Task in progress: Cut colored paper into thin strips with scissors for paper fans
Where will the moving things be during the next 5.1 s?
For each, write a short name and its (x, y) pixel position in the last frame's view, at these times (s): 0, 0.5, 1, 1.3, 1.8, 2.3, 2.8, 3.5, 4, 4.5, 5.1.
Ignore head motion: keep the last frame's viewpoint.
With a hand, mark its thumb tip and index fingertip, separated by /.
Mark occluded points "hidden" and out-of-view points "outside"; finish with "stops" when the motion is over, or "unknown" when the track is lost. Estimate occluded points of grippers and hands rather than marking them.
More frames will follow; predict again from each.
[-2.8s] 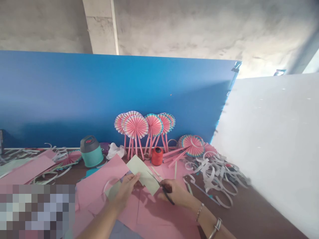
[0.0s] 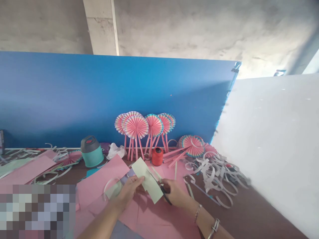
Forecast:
pale green paper sheet: (148, 180) (150, 183) (149, 184) (150, 183) (150, 184) (150, 184) (150, 184) (151, 186) (153, 191) stops
left hand: (146, 176)/(150, 184) (148, 179)/(153, 187) (147, 178)/(153, 187) (147, 179)/(152, 188) (147, 179)/(152, 188) (147, 179)/(153, 188) (148, 179)/(152, 190) (146, 177)/(153, 184) (149, 180)/(155, 189) stops

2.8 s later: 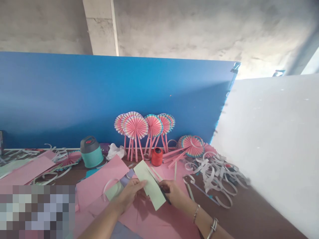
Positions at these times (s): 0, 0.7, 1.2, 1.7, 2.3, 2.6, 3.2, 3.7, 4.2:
pale green paper sheet: (150, 185) (151, 187) (153, 191) (153, 191) (153, 192) (154, 194) (155, 194) (149, 180) (141, 170)
black-handled scissors: (162, 190) (162, 190) (162, 190) (162, 190) (162, 190) (161, 189) (161, 187) (165, 183) (165, 186)
left hand: (147, 179)/(152, 190) (146, 177)/(152, 184) (149, 180)/(155, 189) (149, 181)/(155, 191) (149, 182)/(155, 192) (150, 184)/(156, 195) (151, 183)/(157, 194) (147, 178)/(152, 180) (138, 170)/(139, 173)
right hand: (157, 195)/(154, 192) (159, 195)/(154, 192) (159, 194)/(155, 191) (157, 194)/(154, 191) (157, 194)/(154, 191) (157, 192)/(154, 190) (155, 192)/(155, 190) (158, 189)/(158, 182) (160, 190)/(159, 184)

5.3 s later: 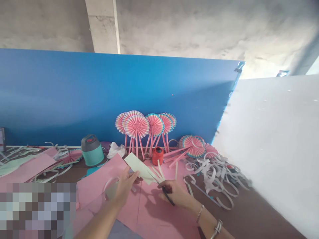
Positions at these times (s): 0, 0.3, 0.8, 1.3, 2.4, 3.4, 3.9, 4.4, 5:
pale green paper sheet: (141, 169) (140, 168) (140, 168) (140, 168) (140, 170) (140, 168) (142, 171) (143, 171) (145, 175)
left hand: (141, 171)/(140, 166) (139, 170)/(140, 168) (140, 171)/(141, 171) (140, 171)/(141, 170) (140, 170)/(141, 174) (140, 170)/(141, 171) (142, 172)/(144, 173) (144, 173)/(145, 175) (146, 177)/(149, 178)

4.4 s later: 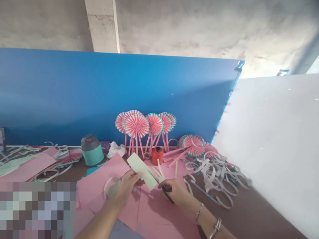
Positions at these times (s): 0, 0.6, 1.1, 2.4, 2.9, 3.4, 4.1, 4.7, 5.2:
pale green paper sheet: (143, 171) (145, 174) (146, 175) (148, 178) (148, 179) (148, 180) (151, 184) (154, 189) (154, 190)
left hand: (144, 172)/(145, 174) (146, 176)/(149, 178) (146, 175)/(149, 179) (147, 174)/(152, 181) (147, 175)/(151, 182) (148, 176)/(152, 183) (150, 179)/(154, 188) (152, 183)/(156, 192) (152, 183)/(156, 193)

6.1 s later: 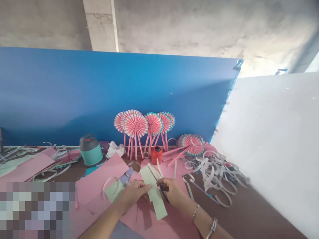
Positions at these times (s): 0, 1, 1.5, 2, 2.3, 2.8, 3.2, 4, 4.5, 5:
pale green paper sheet: (154, 191) (136, 167) (134, 167) (136, 167) (137, 168) (137, 168) (137, 168) (138, 168) (140, 169) (141, 170)
black-handled scissors: (160, 187) (172, 178) (164, 188) (162, 188) stops
thin pale green paper strip: (156, 175) (169, 174) (176, 174) stops
left hand: (152, 184)/(155, 196) (135, 169)/(135, 171) (134, 167)/(134, 168) (136, 168)/(135, 170) (137, 168)/(136, 170) (137, 169)/(137, 170) (137, 169)/(137, 171) (137, 169)/(136, 171) (139, 170)/(138, 172) (140, 171)/(138, 173)
right hand: (157, 192)/(155, 189) (165, 174)/(166, 164) (159, 193)/(158, 185) (159, 196)/(157, 191) (160, 196)/(157, 192) stops

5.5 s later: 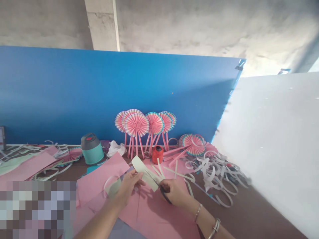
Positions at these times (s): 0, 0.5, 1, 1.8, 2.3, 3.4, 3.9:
pale green paper sheet: (145, 173) (144, 173) (147, 177) (148, 178) (151, 183) (152, 185) (152, 185)
left hand: (143, 172)/(143, 175) (144, 173)/(144, 176) (146, 174)/(148, 178) (146, 172)/(147, 182) (149, 175)/(152, 186) (147, 173)/(149, 182) (146, 172)/(148, 182)

